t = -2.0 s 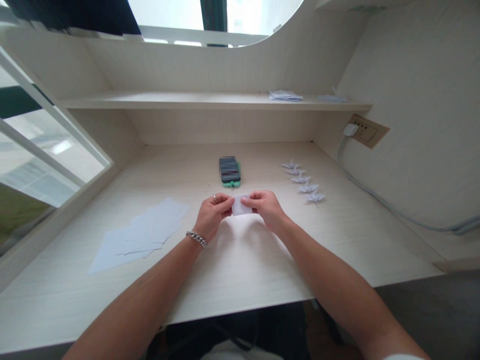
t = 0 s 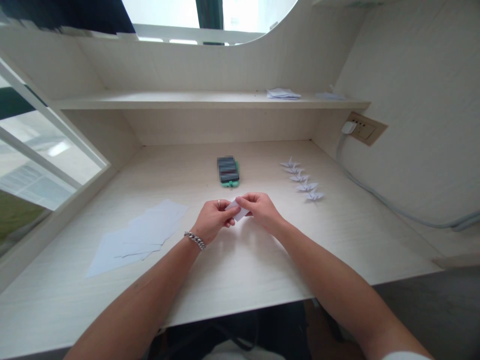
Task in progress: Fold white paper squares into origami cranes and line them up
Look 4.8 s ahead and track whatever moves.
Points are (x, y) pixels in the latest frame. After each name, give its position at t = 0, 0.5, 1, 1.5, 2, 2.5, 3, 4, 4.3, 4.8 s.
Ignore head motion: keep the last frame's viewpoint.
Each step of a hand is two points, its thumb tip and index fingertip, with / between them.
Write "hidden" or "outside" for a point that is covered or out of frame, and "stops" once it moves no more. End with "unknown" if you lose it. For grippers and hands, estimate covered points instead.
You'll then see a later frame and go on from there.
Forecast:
left hand: (243, 208)/(238, 213) (241, 203)/(236, 209) (239, 202)/(236, 207) (231, 194)/(228, 198) (234, 195)/(231, 197) (232, 192)/(229, 197) (235, 194)/(232, 198) (233, 194)/(230, 198) (239, 202)/(235, 205) (234, 197)/(229, 201)
right hand: (235, 198)/(236, 205) (236, 201)/(238, 206) (235, 205)/(237, 209) (229, 211)/(233, 210) (231, 201)/(239, 207) (231, 198)/(241, 208) (235, 197)/(244, 205) stops

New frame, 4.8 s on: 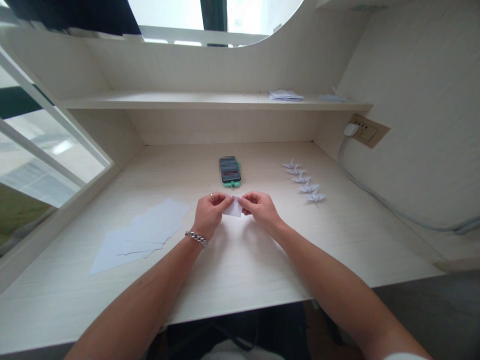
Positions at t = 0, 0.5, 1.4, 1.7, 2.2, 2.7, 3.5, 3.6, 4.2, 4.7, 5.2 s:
small folded white paper: (233, 207) (231, 201) (236, 209) (239, 214) (245, 208) (240, 212) (225, 200) (228, 201) (238, 199) (236, 204) (237, 207)
left hand: (236, 197)/(231, 201) (232, 192)/(228, 197) (238, 200)/(234, 203) (240, 205)/(238, 212) (233, 206)/(235, 210) (241, 205)/(239, 211) (225, 190)/(221, 193) (228, 191)/(225, 195) (239, 205)/(235, 194) (236, 200)/(234, 203) (235, 199)/(232, 201)
right hand: (238, 197)/(241, 204) (234, 201)/(238, 206) (238, 200)/(241, 203) (238, 203)/(240, 207) (245, 195)/(248, 199) (240, 202)/(240, 204) (242, 203)/(242, 205) (241, 200)/(242, 201) (244, 196)/(246, 192) (241, 200)/(239, 201) (239, 203)/(239, 206)

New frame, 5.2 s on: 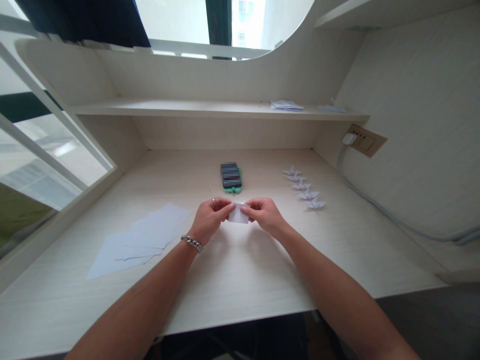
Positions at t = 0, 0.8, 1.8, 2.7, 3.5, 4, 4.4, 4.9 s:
right hand: (241, 209)/(241, 212) (241, 207)/(243, 210) (241, 205)/(244, 205) (241, 206)/(244, 205) (241, 206)/(242, 202) (240, 207)/(241, 204) (240, 207)/(240, 204) (240, 210)/(238, 207)

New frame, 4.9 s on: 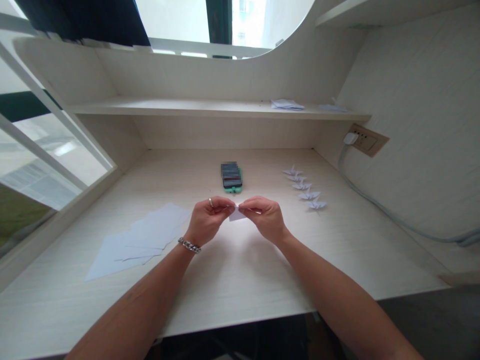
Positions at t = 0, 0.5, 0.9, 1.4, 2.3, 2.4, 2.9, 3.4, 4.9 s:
left hand: (237, 209)/(234, 207) (236, 210)/(233, 208) (236, 209)/(234, 208) (236, 210)/(233, 208) (236, 210)/(232, 200) (236, 209)/(232, 199) (240, 212)/(235, 209) (236, 212)/(236, 216) (239, 212)/(237, 211)

